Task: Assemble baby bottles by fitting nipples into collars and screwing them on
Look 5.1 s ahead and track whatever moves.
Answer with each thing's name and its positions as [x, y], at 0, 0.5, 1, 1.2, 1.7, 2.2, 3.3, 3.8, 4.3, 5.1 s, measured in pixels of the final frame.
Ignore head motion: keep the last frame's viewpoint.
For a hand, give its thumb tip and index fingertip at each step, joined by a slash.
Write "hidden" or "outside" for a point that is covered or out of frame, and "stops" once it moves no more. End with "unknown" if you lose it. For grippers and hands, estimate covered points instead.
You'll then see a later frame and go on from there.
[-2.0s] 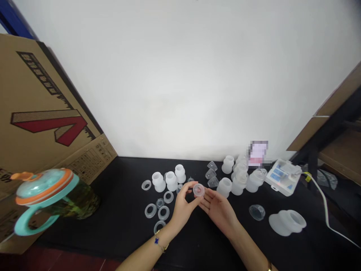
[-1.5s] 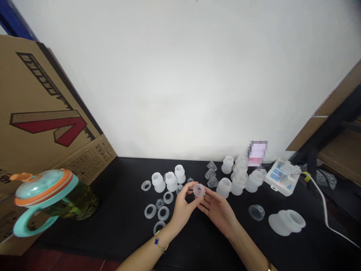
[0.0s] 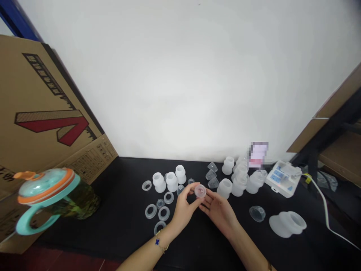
left hand: [202, 197]/[200, 185] [203, 197]/[202, 186] [202, 197]/[202, 185] [202, 198]/[202, 185] [202, 198]/[202, 185] [202, 198]/[202, 186] [202, 197]/[199, 183] [203, 197]/[203, 186] [205, 196]/[205, 191] [202, 193]/[201, 190]

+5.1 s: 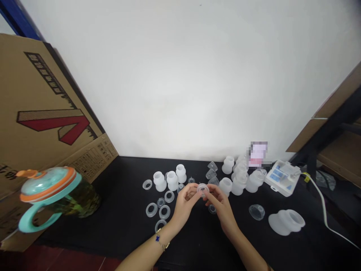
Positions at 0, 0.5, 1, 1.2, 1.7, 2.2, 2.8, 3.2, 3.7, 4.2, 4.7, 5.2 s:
left hand: [203, 192]/[201, 189] [201, 190]/[201, 189] [200, 192]/[199, 190] [201, 194]/[200, 192] [201, 194]/[203, 190] [200, 193]/[201, 192] [200, 194]/[201, 192] [200, 194]/[201, 193] [200, 194]/[200, 197] stops
right hand: [205, 190]/[204, 188] [204, 192]/[203, 188] [201, 195]/[200, 189] [201, 196]/[199, 194] [203, 196]/[201, 190] [202, 195]/[199, 190] [203, 194]/[200, 191] [203, 194]/[201, 192] [202, 195]/[198, 192] [202, 195]/[198, 191] [201, 195]/[197, 193] [202, 196]/[198, 195]

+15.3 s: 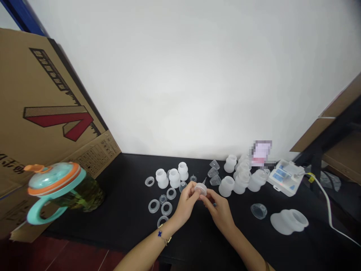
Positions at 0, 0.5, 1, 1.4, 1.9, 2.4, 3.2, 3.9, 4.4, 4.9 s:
left hand: [202, 189]/[201, 193] [203, 189]/[201, 193] [202, 188]/[202, 193] [203, 189]/[202, 194] [204, 193]/[204, 200] [202, 191]/[204, 199] [202, 190]/[202, 198] [206, 193]/[207, 202] [200, 187]/[200, 201] [197, 184]/[199, 194]
right hand: [201, 195]/[199, 197] [201, 195]/[200, 197] [202, 194]/[200, 193] [203, 194]/[201, 194] [203, 196]/[200, 196] [203, 195]/[201, 197] [203, 195]/[201, 195] [206, 193]/[205, 183] [206, 191]/[203, 189] [206, 191]/[202, 188]

